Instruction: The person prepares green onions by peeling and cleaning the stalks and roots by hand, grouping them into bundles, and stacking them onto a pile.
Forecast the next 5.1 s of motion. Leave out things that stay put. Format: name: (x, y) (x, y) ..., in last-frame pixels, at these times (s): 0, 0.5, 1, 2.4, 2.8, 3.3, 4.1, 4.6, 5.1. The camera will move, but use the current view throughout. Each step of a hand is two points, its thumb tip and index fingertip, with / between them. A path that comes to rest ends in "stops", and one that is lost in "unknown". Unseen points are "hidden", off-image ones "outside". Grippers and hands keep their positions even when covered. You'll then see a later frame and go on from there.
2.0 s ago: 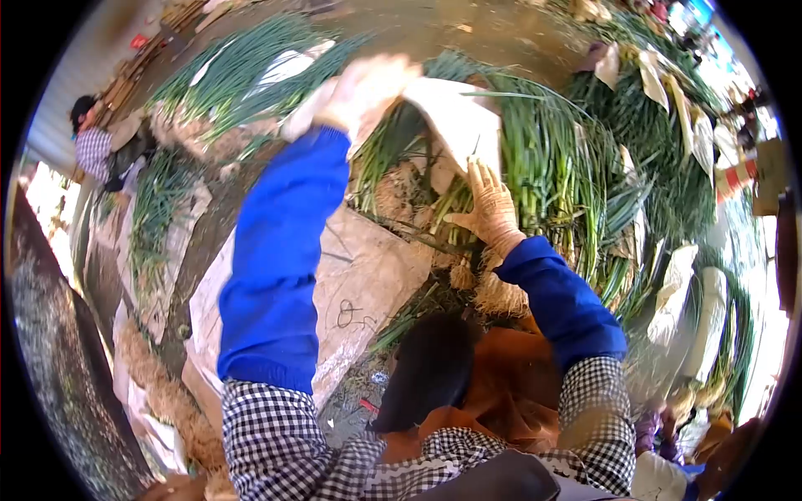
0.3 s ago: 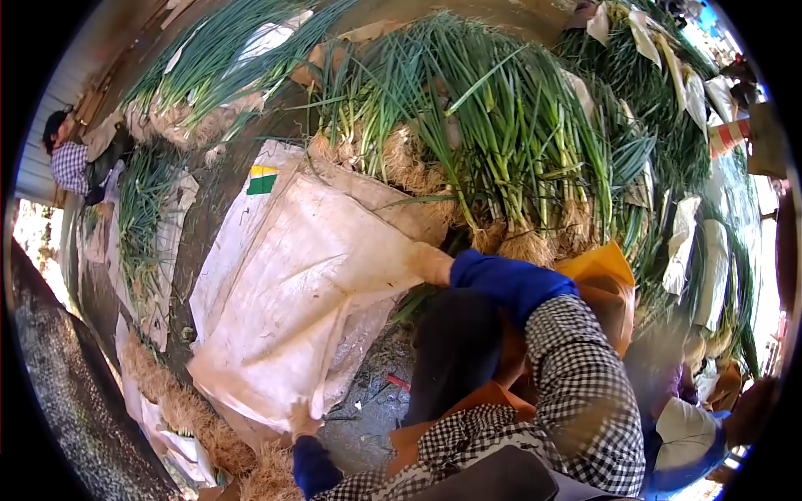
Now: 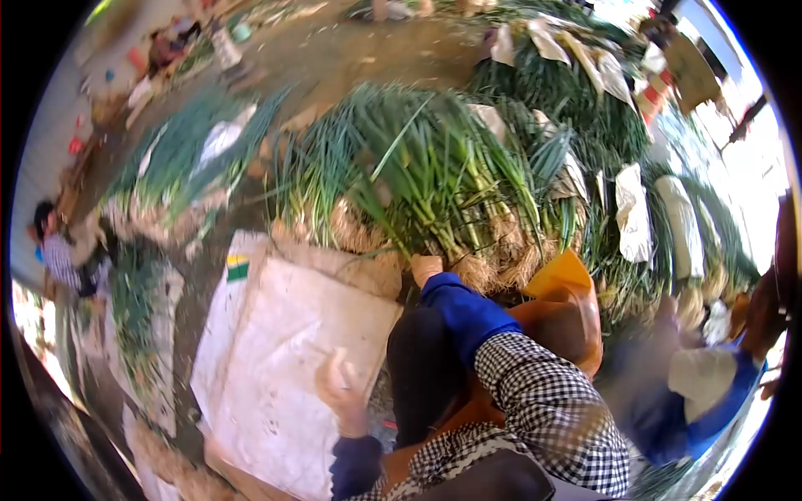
bunch of green onions: (388, 215) (522, 159) (554, 211) (543, 242) (538, 244) (539, 246) (537, 240) (537, 239) (549, 243)
left hand: (352, 367)/(346, 356) (520, 335)/(519, 336) (477, 277)/(466, 252) (560, 313)/(552, 314) (547, 311)/(543, 307) (546, 313)/(543, 308) (545, 301)/(547, 297) (539, 301)/(537, 290) (564, 311)/(558, 311)
right hand: (411, 268)/(416, 263) (554, 205)/(554, 205) (577, 295)/(574, 291) (560, 272)/(562, 277) (586, 349)/(589, 349) (561, 309)/(562, 320) (563, 361)/(566, 360) (558, 329)/(558, 331) (571, 277)/(562, 285)

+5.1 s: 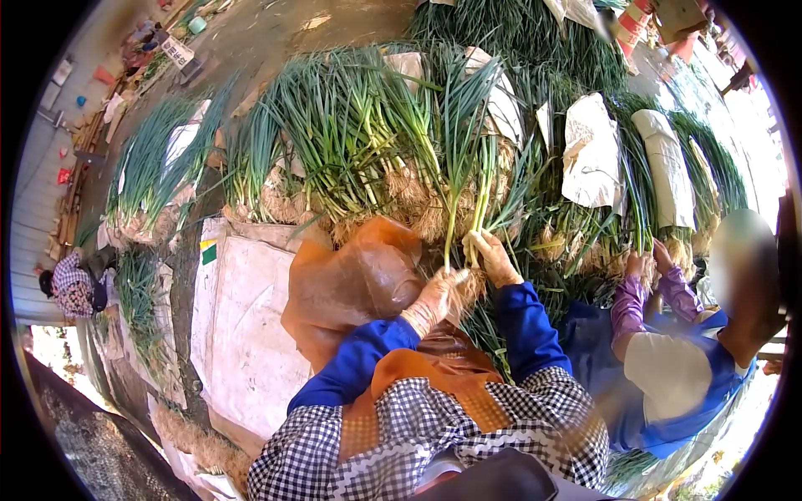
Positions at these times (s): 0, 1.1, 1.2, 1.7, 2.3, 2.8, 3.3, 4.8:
bunch of green onions: (459, 194) (467, 194) (459, 200) (461, 201) (456, 200) (466, 203) (472, 213) (467, 216)
left hand: (464, 271)/(458, 271) (468, 275)/(461, 274) (462, 273)/(458, 270) (465, 272)/(458, 267) (441, 262)/(444, 271) (445, 266)/(453, 275) (462, 265)/(463, 278) (463, 280)/(464, 280)
right hand: (472, 234)/(465, 241) (462, 282)/(474, 288) (467, 325)/(476, 328) (467, 232)/(472, 229) (458, 250)/(460, 258) (478, 236)/(459, 226) (481, 246)/(470, 257) (480, 263)/(486, 277)

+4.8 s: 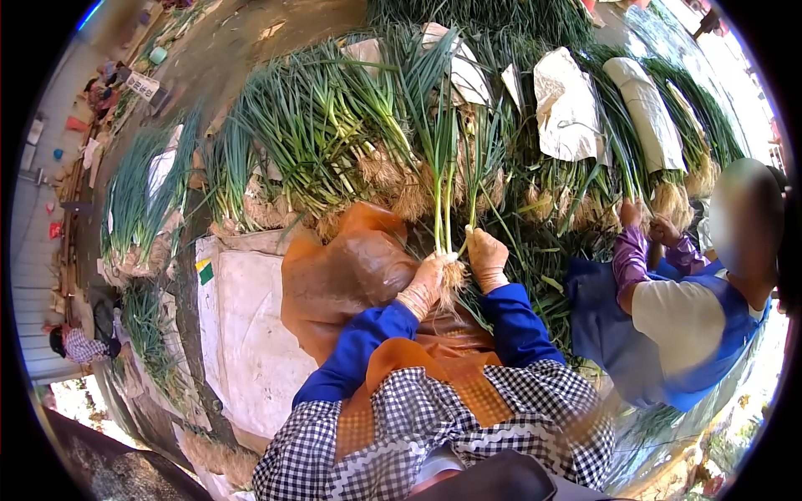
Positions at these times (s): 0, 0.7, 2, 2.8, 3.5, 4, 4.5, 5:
bunch of green onions: (444, 188) (446, 183) (183, 176) (356, 202) (367, 205) (361, 205) (363, 198) (384, 201)
clump of unpeeled green onions: (391, 140) (391, 140) (406, 108) (337, 152) stops
left hand: (450, 253)/(452, 253) (456, 256)/(460, 254) (239, 192)/(243, 182) (424, 227)/(423, 226) (426, 235)/(426, 232) (420, 233)/(421, 226) (427, 226)/(430, 217) (436, 240)/(433, 236)
right hand: (465, 233)/(474, 246) (458, 238)/(458, 234) (453, 141)/(460, 140) (495, 262)/(498, 261) (491, 279)/(494, 273) (461, 228)/(462, 239) (434, 184)/(440, 188) (456, 241)/(454, 239)

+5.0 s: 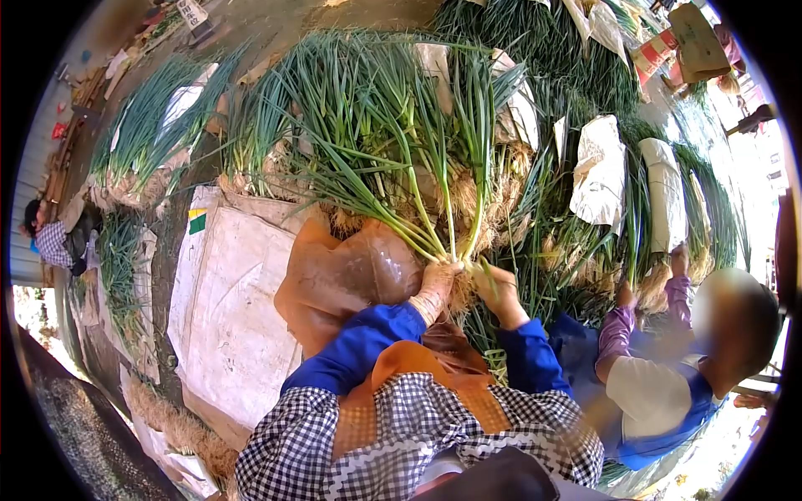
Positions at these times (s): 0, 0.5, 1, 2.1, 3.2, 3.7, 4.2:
bunch of green onions: (420, 210) (422, 208) (419, 210) (420, 210) (116, 140) (333, 170) (384, 217)
clump of unpeeled green onions: (466, 175) (466, 175) (466, 175) (466, 175) (466, 175) (448, 162) (445, 165)
long loose onion leaf: hidden hidden hidden hidden (523, 158) (502, 142) (502, 142)
left hand: (459, 263)/(457, 259) (457, 265)/(457, 255) (451, 260)/(455, 254) (451, 251)/(459, 250) (114, 200)/(118, 185) (363, 204)/(371, 195) (431, 274)/(440, 261)
right hand: (481, 271)/(479, 268) (463, 260)/(462, 258) (478, 228)/(484, 235) (515, 312)/(519, 318) (563, 194)/(561, 193) (475, 192)/(473, 194) (443, 230)/(442, 224)

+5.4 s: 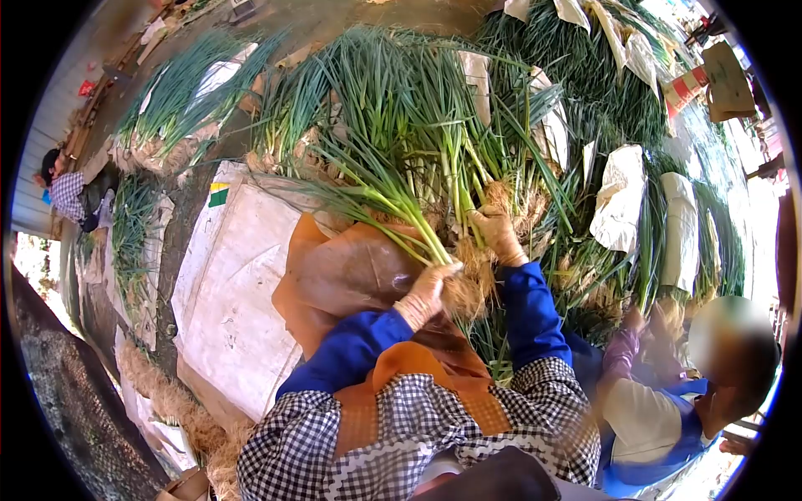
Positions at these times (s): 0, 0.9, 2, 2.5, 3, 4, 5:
bunch of green onions: (407, 219) (419, 219) (422, 222) (419, 219) (410, 215) (415, 228) (424, 221)
left hand: (457, 264)/(456, 259) (460, 272)/(457, 262) (453, 271)/(458, 261) (455, 271)/(454, 259) (436, 268)/(445, 263) (446, 279)/(452, 267) (469, 276)/(471, 272)
right hand: (468, 221)/(466, 222) (451, 235)/(460, 238) (523, 310)/(518, 320) (463, 296)/(471, 301) (458, 220)/(454, 228) (467, 210)/(458, 223) (453, 211)/(458, 217)

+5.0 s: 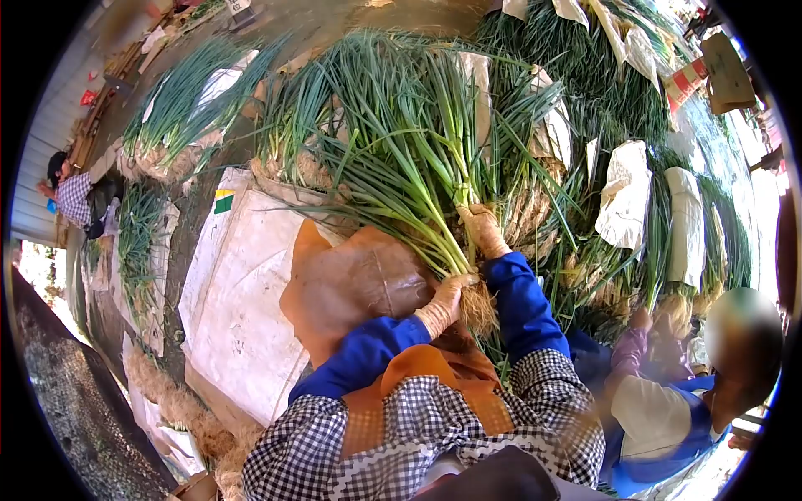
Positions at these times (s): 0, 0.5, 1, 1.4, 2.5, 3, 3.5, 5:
left hand: (475, 277)/(477, 273) (470, 277)/(471, 270) (461, 272)/(466, 269) (456, 272)/(464, 266) (457, 281)/(469, 269) (446, 276)/(464, 267) (460, 284)/(464, 272) (466, 282)/(472, 272)
right hand: (458, 212)/(462, 218) (462, 204)/(470, 208) (523, 301)/(519, 306) (483, 232)/(478, 232) (480, 257)/(476, 248) (511, 239)/(510, 227) (516, 273)/(520, 253) (475, 238)/(476, 240)

